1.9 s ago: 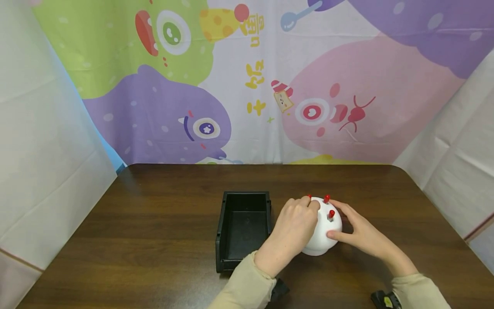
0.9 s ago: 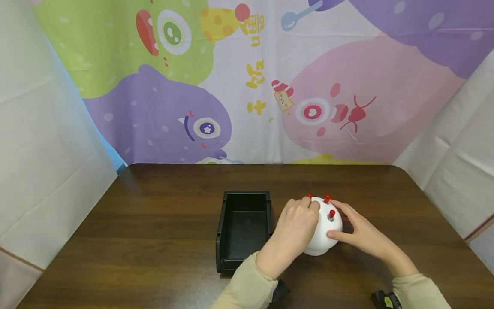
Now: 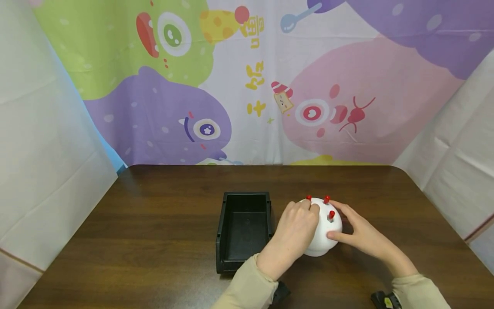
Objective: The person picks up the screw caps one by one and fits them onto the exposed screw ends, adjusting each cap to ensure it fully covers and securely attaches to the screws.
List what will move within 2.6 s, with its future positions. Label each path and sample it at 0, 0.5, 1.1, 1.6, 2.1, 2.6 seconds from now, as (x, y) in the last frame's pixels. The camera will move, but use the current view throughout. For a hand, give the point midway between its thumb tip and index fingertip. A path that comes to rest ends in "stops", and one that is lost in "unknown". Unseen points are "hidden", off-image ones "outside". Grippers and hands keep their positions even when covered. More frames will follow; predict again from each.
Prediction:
left hand: (308, 211) (308, 211) (307, 211) (308, 211) (308, 212) (298, 215)

